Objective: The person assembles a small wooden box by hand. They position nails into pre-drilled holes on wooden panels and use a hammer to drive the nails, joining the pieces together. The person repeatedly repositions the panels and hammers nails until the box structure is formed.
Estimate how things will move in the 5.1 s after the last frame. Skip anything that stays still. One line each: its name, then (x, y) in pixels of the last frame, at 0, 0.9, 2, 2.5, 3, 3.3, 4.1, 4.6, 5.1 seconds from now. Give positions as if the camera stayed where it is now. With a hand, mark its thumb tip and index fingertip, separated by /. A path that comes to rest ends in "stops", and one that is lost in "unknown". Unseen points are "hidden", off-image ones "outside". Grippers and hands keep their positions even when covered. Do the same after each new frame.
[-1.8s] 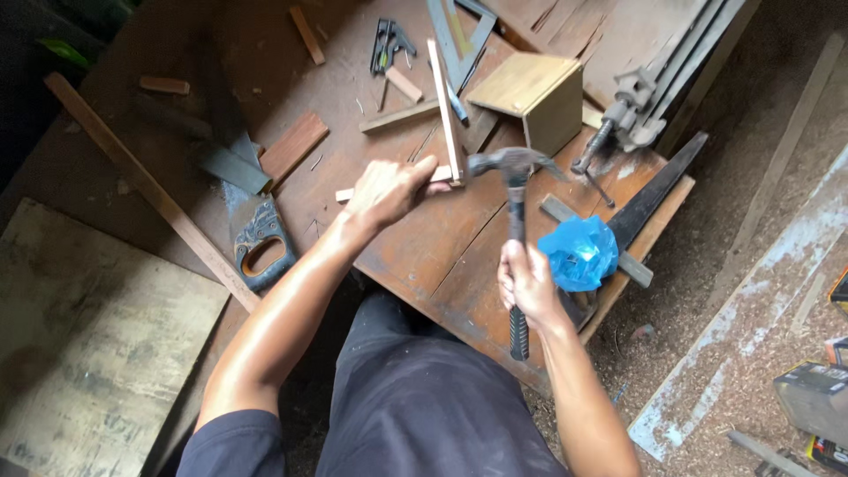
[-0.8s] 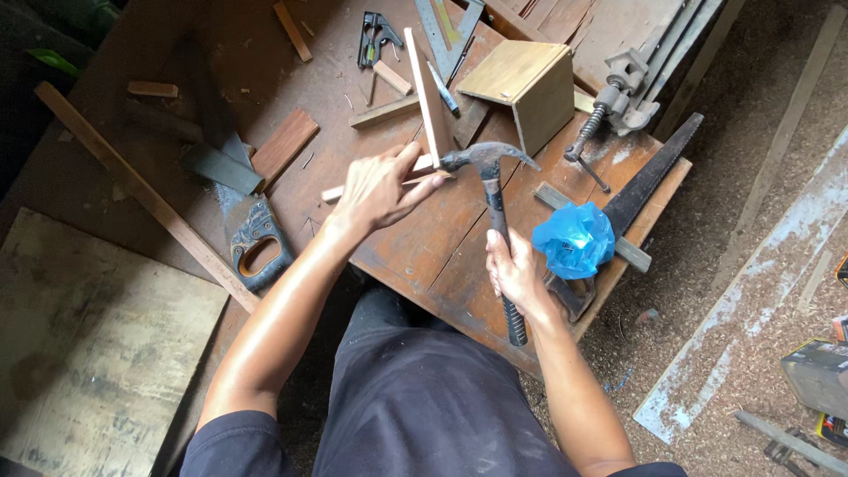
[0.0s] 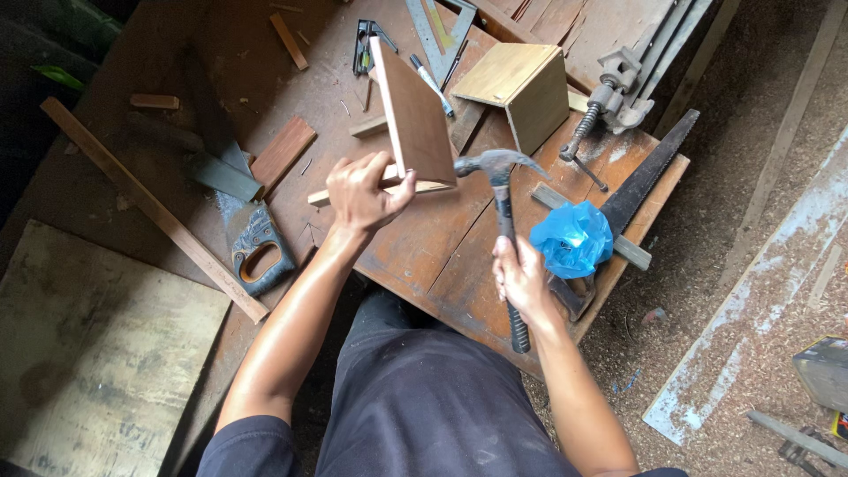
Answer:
claw hammer: (505, 215) (456, 235) (451, 214) (441, 215) (451, 218) (463, 221) (463, 220) (460, 206) (485, 223)
reddish plywood panel with attached wooden strips: (413, 119) (426, 142) (426, 134) (434, 134) (437, 136) (435, 137) (433, 126) (446, 129) (422, 141)
left hand: (412, 172)/(392, 171) (370, 214)/(370, 188) (396, 200)/(390, 186) (396, 201)/(397, 192) (399, 200)/(396, 190) (397, 199)/(398, 192) (392, 197)/(393, 190) (416, 201)/(410, 187) (410, 201)/(415, 179)
right hand: (499, 241)/(493, 257) (457, 254)/(468, 262) (451, 235)/(466, 242) (450, 239)/(462, 234) (458, 248)/(470, 243) (469, 254)/(482, 246) (460, 249)/(473, 242) (463, 236)/(474, 235) (482, 259)/(478, 262)

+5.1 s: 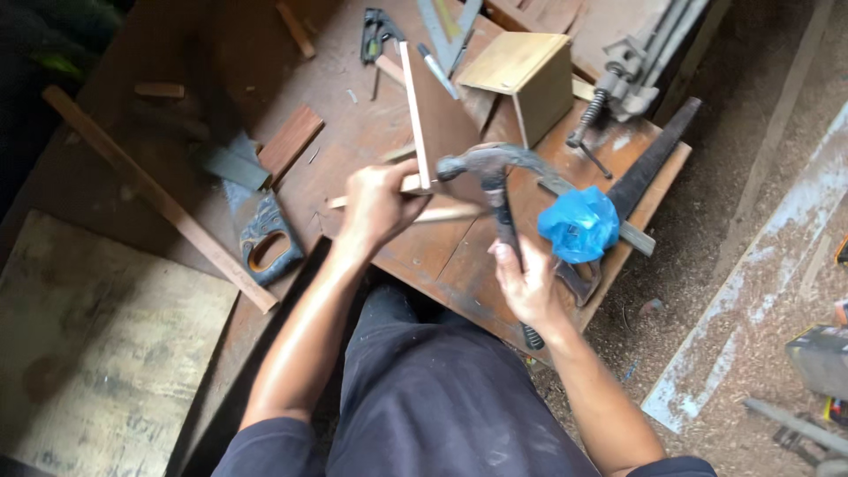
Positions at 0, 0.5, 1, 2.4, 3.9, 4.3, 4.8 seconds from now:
claw hammer: (502, 215) (515, 255) (525, 306) (545, 347) (590, 356) (527, 339) (529, 342)
reddish plywood panel with attached wooden strips: (440, 130) (451, 194) (464, 248) (493, 268) (485, 257) (475, 246) (470, 241)
left hand: (427, 191)/(433, 169) (448, 242)/(446, 228) (501, 311)/(460, 291) (477, 329)/(466, 314) (470, 311)/(473, 294) (469, 299)/(478, 288) (459, 290)/(467, 277)
right hand: (500, 251)/(494, 254) (517, 282)/(505, 293) (524, 331)/(517, 338) (543, 372)/(533, 380) (586, 383)/(565, 389) (523, 368)/(513, 381) (522, 374)/(518, 387)

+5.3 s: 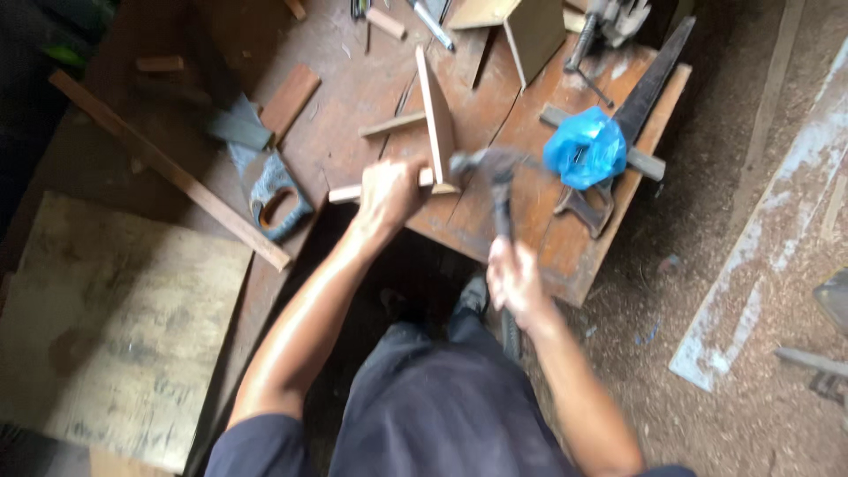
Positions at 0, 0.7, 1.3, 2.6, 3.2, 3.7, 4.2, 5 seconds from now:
claw hammer: (504, 216) (499, 209) (509, 208) (521, 207) (590, 209) (515, 208) (510, 206) (508, 205)
left hand: (423, 178)/(427, 167) (424, 168)/(421, 165) (418, 184)/(420, 165) (447, 175)/(415, 173) (449, 177)/(419, 173) (445, 182)/(426, 164) (431, 174)/(425, 163) (429, 177)/(428, 162)
right hand: (500, 243)/(493, 259) (493, 237)/(489, 254) (508, 234)/(496, 251) (520, 234)/(507, 253) (581, 232)/(559, 245) (512, 232)/(503, 250) stops

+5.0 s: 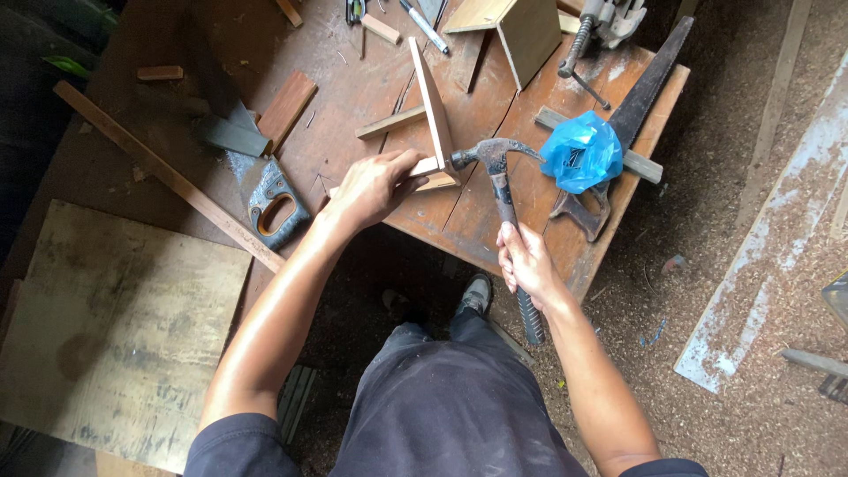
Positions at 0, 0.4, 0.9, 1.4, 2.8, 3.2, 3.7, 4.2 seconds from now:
claw hammer: (505, 205) (503, 203) (503, 203) (504, 201) (548, 183) (525, 141) (514, 114) (522, 126)
reddish plywood panel with attached wooden strips: (432, 113) (432, 109) (433, 109) (431, 105) (407, 92) (409, 110) (412, 102) (424, 108)
left hand: (425, 179)/(424, 164) (426, 178)/(420, 164) (451, 188)/(417, 164) (459, 179)/(420, 156) (381, 140)/(358, 146) (358, 152)/(343, 147) (351, 135)/(341, 129) (353, 124)/(350, 129)
right hand: (507, 225)/(500, 245) (503, 223)/(498, 245) (503, 222)/(499, 243) (501, 223)/(498, 243) (533, 208)/(532, 210) (496, 163)/(505, 164) (473, 140)/(496, 148) (481, 153)/(503, 158)

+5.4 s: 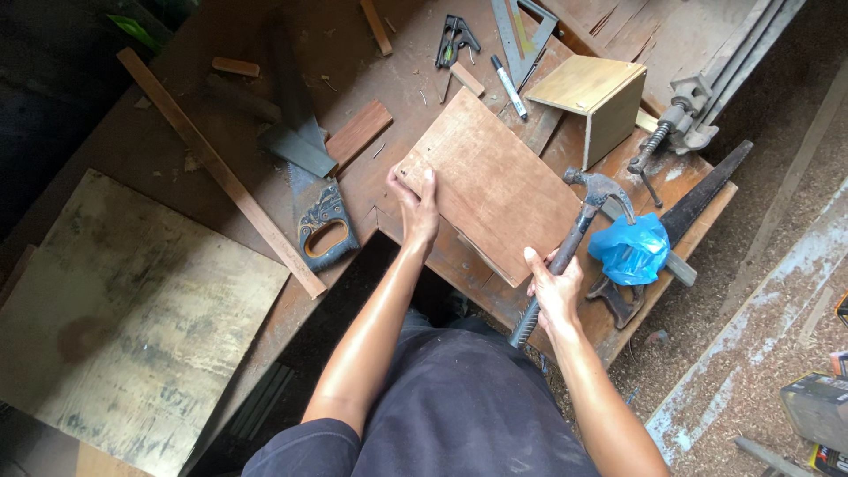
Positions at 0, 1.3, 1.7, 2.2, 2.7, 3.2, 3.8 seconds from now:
claw hammer: (574, 238) (477, 194) (465, 191) (467, 188) (463, 186) (466, 186) (488, 170)
left hand: (435, 172)/(398, 166) (431, 169)/(406, 160) (437, 173)/(409, 157) (455, 182)/(399, 164) (443, 189)/(443, 173) (444, 187)/(440, 172) (442, 184)/(436, 171)
right hand: (528, 252)/(549, 259) (483, 217)/(495, 214) (475, 216)/(486, 209) (476, 212)/(488, 209) (472, 210)/(485, 202) (474, 212)/(490, 209) (491, 203)/(503, 199)

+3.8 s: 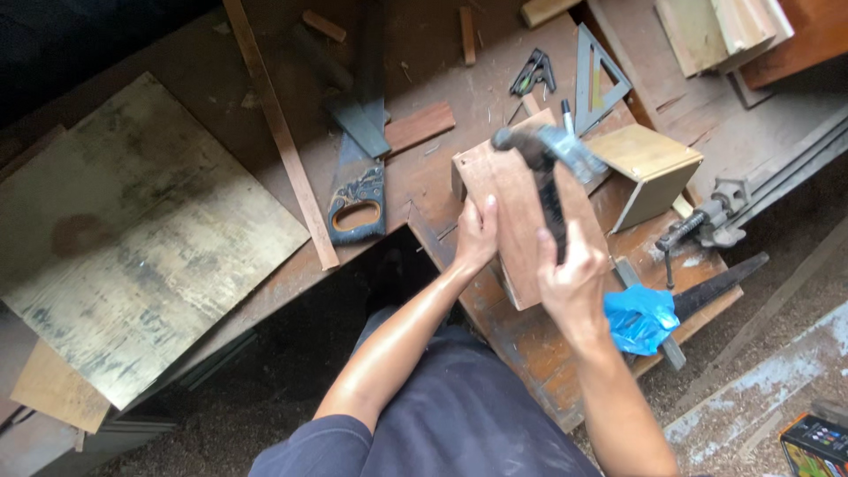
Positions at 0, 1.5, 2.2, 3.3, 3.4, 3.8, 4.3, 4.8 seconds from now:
claw hammer: (550, 201) (536, 230) (533, 232) (525, 214) (535, 217) (531, 212) (539, 222) (554, 222)
reddish plywood panel with attached wooden strips: (530, 208) (541, 196) (542, 202) (543, 213) (547, 221) (545, 210) (542, 230) (538, 226)
left hand: (490, 200)/(485, 186) (471, 181)/(475, 166) (471, 183)/(474, 164) (476, 191)/(481, 174) stops
right hand: (543, 232)/(553, 233) (513, 261)/(554, 215) (515, 254)/(550, 219) (523, 236)/(538, 241) (535, 238)/(540, 245) (529, 236)/(541, 230) (533, 244)/(544, 247) (549, 246)/(551, 250)

